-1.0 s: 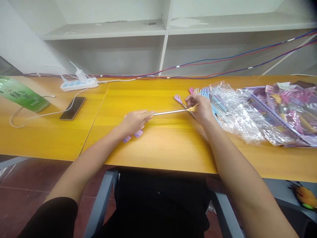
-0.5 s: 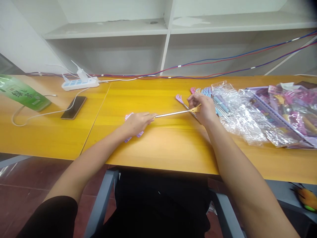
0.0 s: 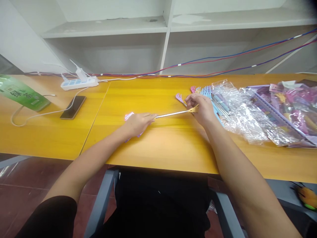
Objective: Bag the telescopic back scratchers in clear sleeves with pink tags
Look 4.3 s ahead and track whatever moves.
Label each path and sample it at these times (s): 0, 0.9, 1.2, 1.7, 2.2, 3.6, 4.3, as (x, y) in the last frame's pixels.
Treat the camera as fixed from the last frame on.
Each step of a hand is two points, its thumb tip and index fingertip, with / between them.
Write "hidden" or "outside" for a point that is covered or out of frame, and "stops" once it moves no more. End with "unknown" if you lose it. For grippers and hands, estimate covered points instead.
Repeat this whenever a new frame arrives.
yellow telescopic back scratcher: (167, 115) (166, 117) (165, 117) (163, 119) (164, 119) (161, 122) (154, 120)
left hand: (153, 120)/(156, 117) (153, 122)/(157, 118) (154, 122)/(157, 118) (155, 123)/(158, 119) (155, 123)/(159, 118) (155, 126)/(161, 121) (151, 120)/(149, 119)
right hand: (189, 94)/(187, 101) (185, 97)/(182, 104) (182, 98)/(180, 105) (177, 102)/(176, 108) (176, 102)/(174, 109) (170, 108)/(167, 113) (158, 121)/(161, 124)

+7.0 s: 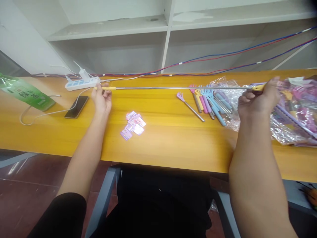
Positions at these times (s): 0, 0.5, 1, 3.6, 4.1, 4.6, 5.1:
yellow telescopic back scratcher: (176, 89) (159, 93) (147, 99) (171, 92) (150, 104) (142, 105) (147, 107)
left hand: (93, 78)/(100, 86) (119, 83)/(122, 92) (134, 89)/(134, 96) (101, 85)/(105, 95) (139, 92)/(135, 110) (138, 93)/(131, 109) (143, 98)/(134, 112)
right hand: (277, 77)/(266, 86) (207, 82)/(203, 96) unknown

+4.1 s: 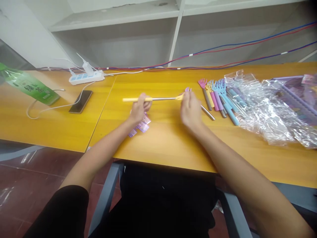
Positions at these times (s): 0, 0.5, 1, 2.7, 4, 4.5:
yellow telescopic back scratcher: (156, 99) (148, 101) (153, 102) (181, 88) (160, 94) (153, 103)
left hand: (145, 87)/(140, 105) (144, 87)/(136, 105) (149, 92)/(138, 108) (110, 80)/(110, 93) (131, 83)/(133, 102) (148, 92)/(143, 110)
right hand: (189, 91)/(184, 99) (173, 101)/(178, 107) (176, 98)/(184, 107) (268, 86)/(272, 90) (206, 82)/(203, 97) (177, 96)/(177, 105)

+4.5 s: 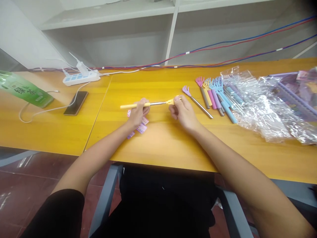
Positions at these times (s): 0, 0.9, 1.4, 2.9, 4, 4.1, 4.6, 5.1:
yellow telescopic back scratcher: (151, 104) (168, 105) (167, 102) (164, 100) (167, 104) (168, 104) (198, 100) (177, 105)
clear plastic sleeve: (244, 95) (244, 95) (244, 95) (312, 53) (169, 110) (170, 110) (158, 112) (141, 98)
left hand: (145, 93)/(140, 111) (158, 109)/(157, 117) (159, 108)/(157, 115) (158, 105)/(156, 113) (167, 124)/(161, 130) (167, 126)/(161, 131) (160, 106)/(162, 116) (141, 89)/(146, 89)
right hand: (174, 96)/(175, 105) (191, 86)/(183, 90) (216, 81)/(214, 86) (294, 69)/(281, 62) (162, 111)/(161, 95) (162, 111)/(160, 98) (205, 80)/(194, 87) (173, 103)/(168, 115)

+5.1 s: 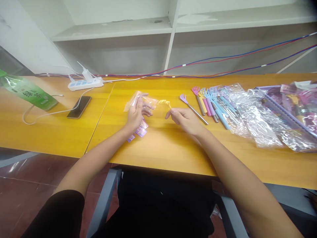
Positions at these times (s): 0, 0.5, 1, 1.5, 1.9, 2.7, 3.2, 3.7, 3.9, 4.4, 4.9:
yellow telescopic back scratcher: (175, 111) (174, 114) (175, 113) (175, 113) (173, 115) (174, 113) (174, 114) (168, 113) (164, 112) (159, 111) (151, 105)
clear plastic sleeve: (144, 104) (145, 103) (145, 103) (146, 103) (145, 105) (146, 105) (146, 106) (141, 100) (135, 99) (140, 101) (129, 97)
left hand: (143, 96)/(147, 96) (151, 101)/(149, 101) (156, 107)/(155, 106) (157, 111)/(152, 103) (160, 113)/(155, 106) (154, 102)/(155, 106) (157, 108)/(159, 114) (156, 107)/(153, 108) (152, 104)/(149, 106) (159, 113)/(155, 113) (146, 102)/(142, 103)
right hand: (171, 109)/(167, 120) (167, 112)/(166, 118) (168, 112)/(169, 119) (168, 111)/(167, 116) (166, 113)/(163, 117) (167, 112)/(165, 113) (165, 116)/(167, 105) (164, 119)/(166, 113) (168, 118)/(168, 121) (165, 117)/(163, 118) (166, 119)/(167, 110)

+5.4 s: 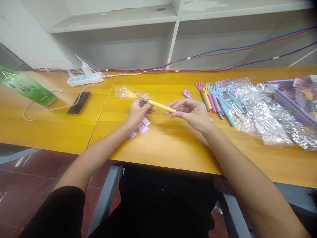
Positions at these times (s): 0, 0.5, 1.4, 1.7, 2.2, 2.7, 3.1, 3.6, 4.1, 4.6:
yellow telescopic back scratcher: (149, 102) (147, 103) (151, 105) (149, 103) (150, 104) (152, 102) (152, 105) (150, 99) (151, 97) (152, 95)
clear plastic sleeve: (133, 95) (140, 99) (148, 104) (147, 103) (147, 103) (150, 101) (149, 103) (146, 97) (145, 91) (146, 89)
left hand: (154, 102)/(149, 103) (166, 117)/(162, 117) (168, 124)/(166, 123) (166, 121)/(163, 120) (168, 122)/(163, 122) (161, 105)/(163, 113) (162, 112)/(160, 112) (163, 114)/(160, 111) (166, 120)/(163, 113) (168, 123)/(164, 116)
right hand: (172, 115)/(174, 110) (165, 115)/(167, 113) (166, 115)/(164, 114) (170, 122)/(161, 118) (169, 123)/(164, 120) (169, 119)/(171, 119) (167, 122)/(170, 121) (162, 119)/(167, 118) stops

